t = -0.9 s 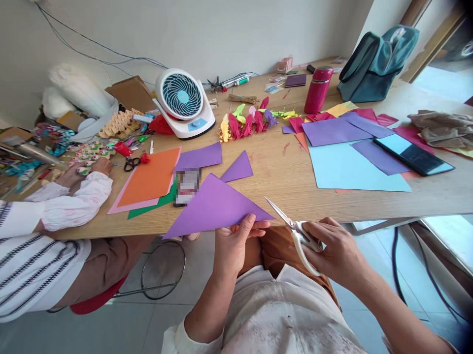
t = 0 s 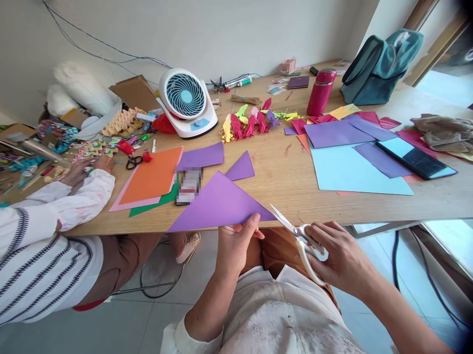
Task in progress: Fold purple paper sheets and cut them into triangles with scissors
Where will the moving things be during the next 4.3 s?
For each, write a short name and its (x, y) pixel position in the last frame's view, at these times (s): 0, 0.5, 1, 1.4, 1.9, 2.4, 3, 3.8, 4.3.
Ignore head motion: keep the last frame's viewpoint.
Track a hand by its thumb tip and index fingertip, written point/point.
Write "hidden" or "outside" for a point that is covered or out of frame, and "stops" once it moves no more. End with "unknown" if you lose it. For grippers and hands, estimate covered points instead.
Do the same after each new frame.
large folded purple paper triangle: (220, 206) (220, 207) (215, 207) (215, 208) (217, 207) (218, 244) (250, 244) (261, 234) (256, 252)
white-handled scissors: (299, 233) (295, 230) (307, 224) (292, 231) (292, 229) (305, 220) (304, 218) (293, 217) (290, 220)
left hand: (261, 214)/(255, 224) (260, 214)/(259, 226) (258, 211)/(259, 211) (260, 214)/(259, 217) (260, 214)/(258, 222) (255, 213)/(260, 205) (254, 211)/(266, 198) (262, 207)/(260, 214) (257, 210)/(257, 211)
right hand: (302, 246)/(306, 247) (302, 241)/(304, 241) (309, 237)/(314, 237) (299, 239)/(302, 239) (301, 237)/(306, 239) (309, 231)/(316, 237) (290, 240)/(292, 234) (279, 234)/(284, 228) (292, 234)/(288, 246)

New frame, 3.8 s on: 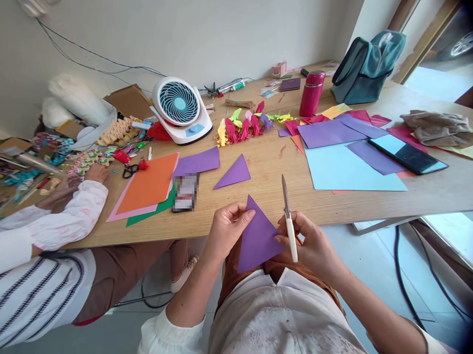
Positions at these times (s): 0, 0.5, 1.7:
large folded purple paper triangle: (258, 239) (253, 258) (258, 259)
white-handled scissors: (289, 219) (286, 224) (285, 248)
right hand: (276, 238)/(281, 231) (287, 237)/(285, 249) (279, 262)/(290, 275)

